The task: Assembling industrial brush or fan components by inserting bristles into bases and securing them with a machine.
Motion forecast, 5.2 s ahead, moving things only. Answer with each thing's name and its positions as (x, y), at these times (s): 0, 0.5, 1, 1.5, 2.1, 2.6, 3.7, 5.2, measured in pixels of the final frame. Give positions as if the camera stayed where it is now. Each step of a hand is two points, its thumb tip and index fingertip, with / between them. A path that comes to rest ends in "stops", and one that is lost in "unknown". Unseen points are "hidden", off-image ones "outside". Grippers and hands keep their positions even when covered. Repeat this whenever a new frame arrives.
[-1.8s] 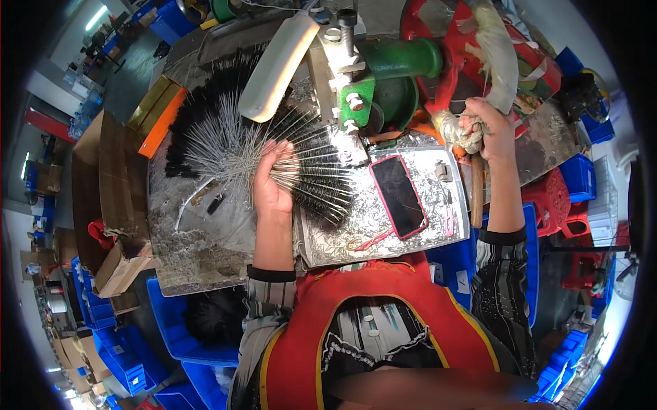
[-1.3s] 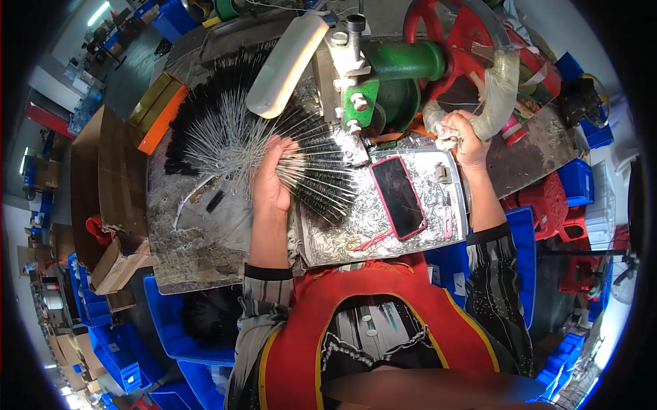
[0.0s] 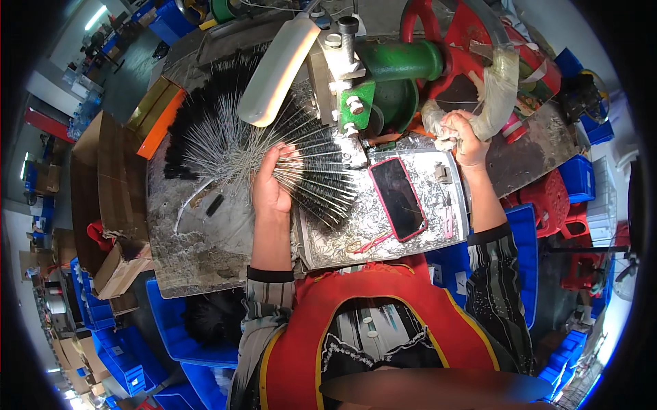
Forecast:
left hand: (277, 150)/(285, 146) (270, 150)/(277, 145) (271, 146)/(276, 141) (268, 146)/(276, 140) (275, 155)/(282, 146) (272, 156)/(275, 147) (272, 162)/(269, 149) (277, 155)/(271, 144)
right hand: (462, 116)/(456, 119) (478, 97)/(477, 105) (469, 108)/(465, 111) (464, 112)/(459, 118) (459, 116)/(451, 121) (472, 106)/(472, 105) (469, 110)/(468, 107) (468, 114)/(463, 118)

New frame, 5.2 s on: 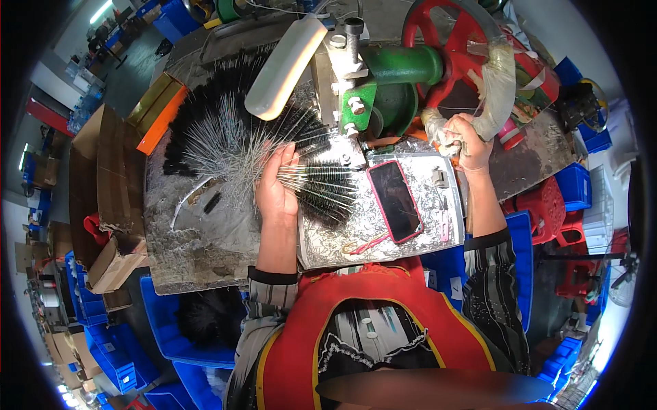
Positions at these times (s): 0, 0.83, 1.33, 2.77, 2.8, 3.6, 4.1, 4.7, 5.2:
bunch of black wire-stem brushes: (307, 174) (309, 172) (308, 171) (306, 168) (306, 168) (303, 168) (298, 170) (295, 167) (304, 170)
left hand: (276, 154)/(271, 143) (278, 154)/(272, 146) (271, 155)/(272, 148) (281, 152)/(275, 142) (280, 151)/(274, 142) (270, 143)/(267, 142) (261, 149)/(261, 153) (256, 150)/(259, 153) (270, 151)/(270, 153)
right hand: (465, 118)/(460, 122) (456, 121)/(450, 121) (474, 102)/(476, 110) (467, 112)/(466, 111) (466, 113)/(466, 112) (467, 116)/(466, 114) (460, 119)/(461, 118) (458, 121)/(455, 121) (460, 120)/(459, 118)

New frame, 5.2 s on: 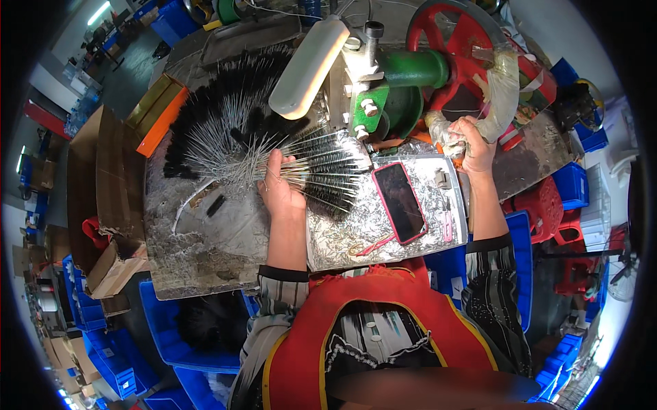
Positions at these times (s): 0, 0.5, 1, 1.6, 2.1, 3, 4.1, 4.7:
left hand: (276, 152)/(276, 154) (279, 148)/(274, 151) (281, 147)/(272, 146) (285, 153)/(275, 145) (280, 151)/(270, 143) (286, 141)/(273, 135) (293, 157)/(282, 142) (288, 159)/(274, 145)
right hand: (464, 123)/(463, 121) (480, 103)/(480, 111) (459, 124)/(457, 124) (455, 124)/(450, 127) (474, 112)/(473, 110) (466, 119)/(465, 118) stops

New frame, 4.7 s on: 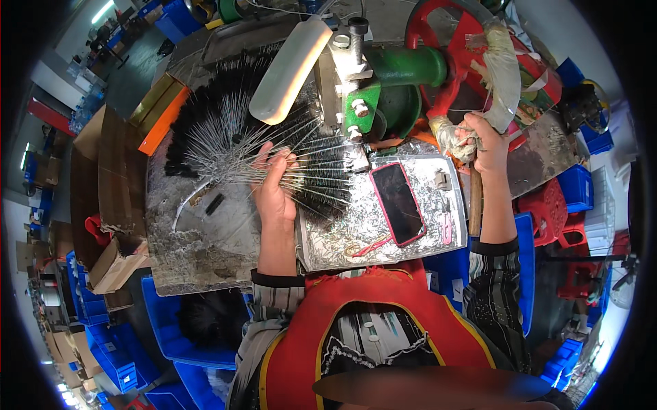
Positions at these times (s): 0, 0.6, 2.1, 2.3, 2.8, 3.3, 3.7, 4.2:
left hand: (284, 159)/(271, 145) (287, 155)/(274, 142) (279, 156)/(265, 144) (279, 155)/(265, 144) (277, 151)/(264, 141) (273, 150)/(259, 142) (275, 149)/(262, 140) (277, 144)/(262, 140)
right hand: (471, 116)/(469, 114) (476, 112)/(474, 112) (473, 110)/(473, 111) (480, 104)/(479, 109) (467, 121)/(464, 122) (481, 100)/(480, 109) (466, 118)/(464, 117) (474, 113)/(472, 112)

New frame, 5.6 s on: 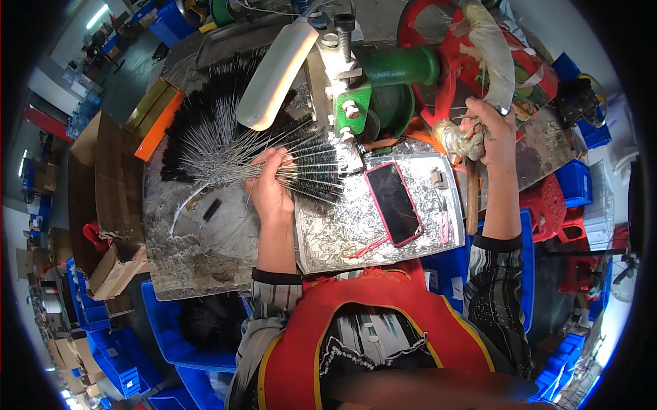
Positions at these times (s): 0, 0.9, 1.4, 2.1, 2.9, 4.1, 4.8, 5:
right hand: (473, 105)/(476, 104) (467, 115)/(466, 114) (475, 103)/(474, 107) (479, 99)/(477, 108) (470, 111)/(468, 109) stops

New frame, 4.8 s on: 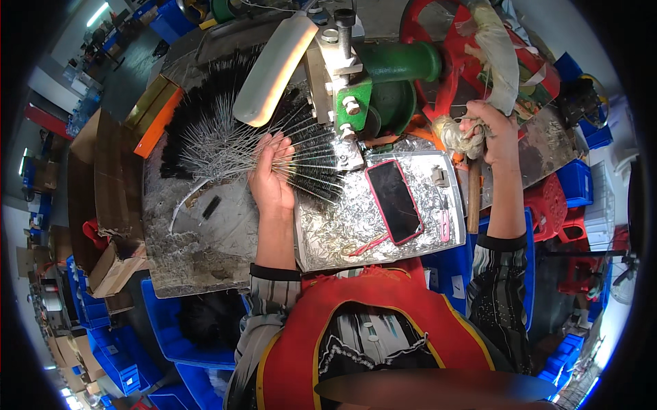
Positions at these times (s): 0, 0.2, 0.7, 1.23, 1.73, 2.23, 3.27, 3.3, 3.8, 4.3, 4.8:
left hand: (269, 146)/(270, 136) (268, 147)/(269, 137) (262, 149)/(261, 140) (264, 145)/(263, 137) (284, 147)/(276, 137) (287, 145)/(277, 135) (280, 143)/(272, 136) (280, 142)/(272, 135) (275, 143)/(267, 138) (285, 146)/(274, 135) (282, 147)/(273, 137)
right hand: (474, 105)/(472, 105) (473, 102)/(471, 105) (470, 105)/(468, 105) (469, 109)/(467, 113) (461, 115)/(456, 113) (469, 111)/(469, 107) (462, 116)/(459, 116) (460, 118)/(458, 118) (477, 95)/(478, 105) (470, 105)/(468, 103) (475, 100)/(473, 101)

